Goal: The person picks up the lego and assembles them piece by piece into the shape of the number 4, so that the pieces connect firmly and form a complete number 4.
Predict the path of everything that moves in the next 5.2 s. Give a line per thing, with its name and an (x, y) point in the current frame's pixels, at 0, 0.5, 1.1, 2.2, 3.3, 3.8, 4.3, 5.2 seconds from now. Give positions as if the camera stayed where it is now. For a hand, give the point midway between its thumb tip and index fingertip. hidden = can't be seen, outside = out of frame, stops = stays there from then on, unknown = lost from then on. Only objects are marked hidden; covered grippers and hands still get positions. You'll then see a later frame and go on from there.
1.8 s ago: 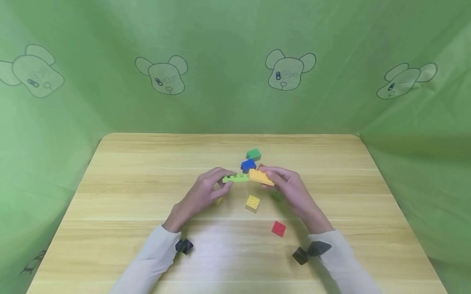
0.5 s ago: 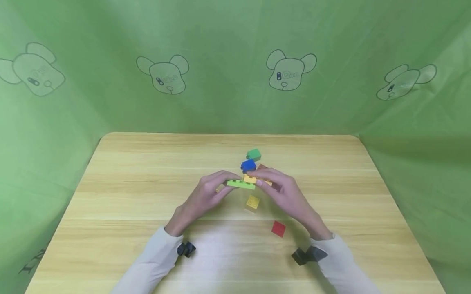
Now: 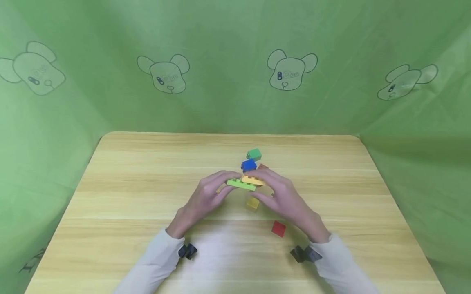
red square lego plate: (279, 229) (279, 229) (279, 229) (279, 229) (279, 227) (283, 216) (279, 204) (269, 191)
right hand: (259, 185) (261, 185) (263, 185) (291, 206) (288, 228) (289, 217) (286, 203) (280, 192)

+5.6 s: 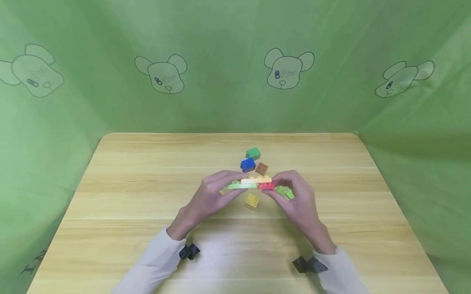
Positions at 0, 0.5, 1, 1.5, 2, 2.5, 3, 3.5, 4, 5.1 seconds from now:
long lime green lego plate: (242, 185) (243, 188) (239, 191) (238, 194) (237, 192) (238, 193) (238, 194) (238, 195) (238, 191) (237, 191)
long orange lego plate: (256, 180) (258, 182) (252, 186) (251, 189) (250, 187) (250, 189) (250, 189) (250, 191) (246, 185) (248, 183)
red square lego plate: (266, 186) (267, 188) (260, 192) (259, 195) (258, 193) (258, 194) (257, 195) (257, 198) (260, 191) (256, 188)
left hand: (258, 183) (260, 185) (265, 190) (263, 192) (263, 193) (264, 194) (264, 196) (262, 195) (263, 190) (264, 189)
right hand: (280, 186) (274, 184) (270, 188) (269, 191) (267, 189) (267, 191) (266, 193) (266, 193) (266, 190) (267, 184)

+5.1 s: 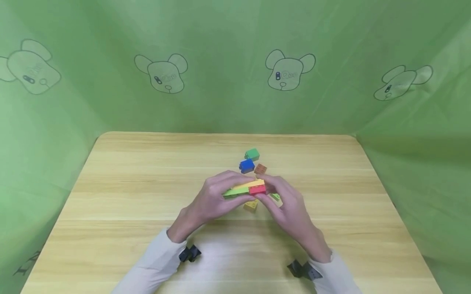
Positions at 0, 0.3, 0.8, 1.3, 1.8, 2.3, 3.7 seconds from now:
long lime green lego plate: (237, 192) (237, 192) (237, 194) (242, 189) (252, 186) (262, 179) (265, 175)
long orange lego plate: (249, 185) (250, 187) (248, 189) (256, 186) (267, 182) (278, 176) (282, 173)
red square lego plate: (257, 189) (257, 192) (256, 195) (264, 192) (275, 189) (286, 185) (290, 182)
left hand: (265, 190) (265, 192) (262, 190) (259, 186) (263, 184) (260, 176) (298, 195)
right hand: (268, 186) (267, 190) (268, 190) (273, 187) (280, 185) (290, 179) (294, 175)

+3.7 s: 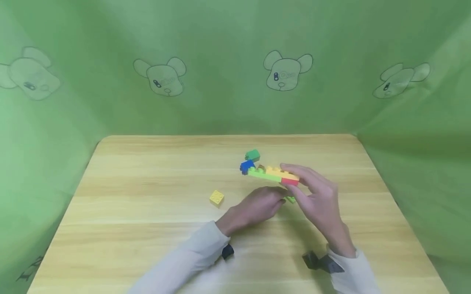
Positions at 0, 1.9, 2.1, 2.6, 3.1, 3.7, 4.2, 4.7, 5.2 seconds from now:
long lime green lego plate: (265, 176) (272, 177) (272, 177) (270, 177) (266, 178) (264, 179) (261, 182) (260, 185) (256, 187)
long orange lego plate: (282, 173) (289, 176) (289, 177) (287, 176) (282, 176) (278, 176) (278, 178) (276, 180) (273, 181)
red square lego plate: (290, 181) (297, 185) (296, 185) (294, 184) (290, 184) (286, 184) (287, 185) (286, 188) (282, 190)
small lime green lego piece: (291, 198) hidden hidden (263, 162) (258, 160) (260, 167) (255, 173) (253, 178) (251, 180)
left hand: (299, 195) (305, 195) (302, 187) (282, 165) (268, 156) (272, 164) (272, 179) stops
right hand: (294, 175) (301, 180) (301, 179) (299, 180) (294, 179) (290, 178) (291, 179) (289, 181) (288, 183)

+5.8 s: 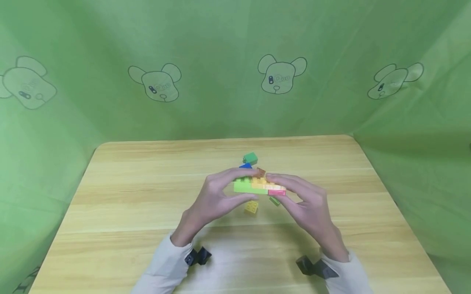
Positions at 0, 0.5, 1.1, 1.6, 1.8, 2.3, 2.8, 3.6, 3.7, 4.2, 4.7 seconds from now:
long lime green lego plate: (251, 190) (248, 185) (251, 183) (248, 184) (247, 183) (241, 180) (238, 180) (233, 178) (233, 179) (237, 186) (235, 191)
long orange lego plate: (268, 185) (265, 179) (264, 176) (261, 177) (259, 176) (255, 173) (252, 170) (246, 169) (246, 169) (250, 177) (251, 181)
red square lego plate: (277, 193) (274, 187) (272, 185) (270, 185) (268, 183) (265, 178) (260, 173) (254, 171) (255, 173) (258, 183) (259, 186)
small lime green lego piece: (243, 184) (240, 179) (238, 176) (236, 177) (234, 177) (231, 175) (228, 177) (224, 177) (224, 177) (229, 183) (230, 187)
yellow square lego brick: (251, 207) (251, 207) (251, 207) (251, 207) (251, 207) (251, 207) (252, 207) (253, 204) (253, 203) (258, 196) (260, 197)
left hand: (267, 186) (264, 183) (266, 175) (266, 179) (263, 179) (260, 176) (257, 174) (257, 170) (258, 171) (262, 178) (264, 183)
right hand: (282, 186) (284, 182) (283, 179) (280, 179) (281, 180) (269, 195) (261, 205) (260, 203) (261, 200) (269, 191) (273, 185)

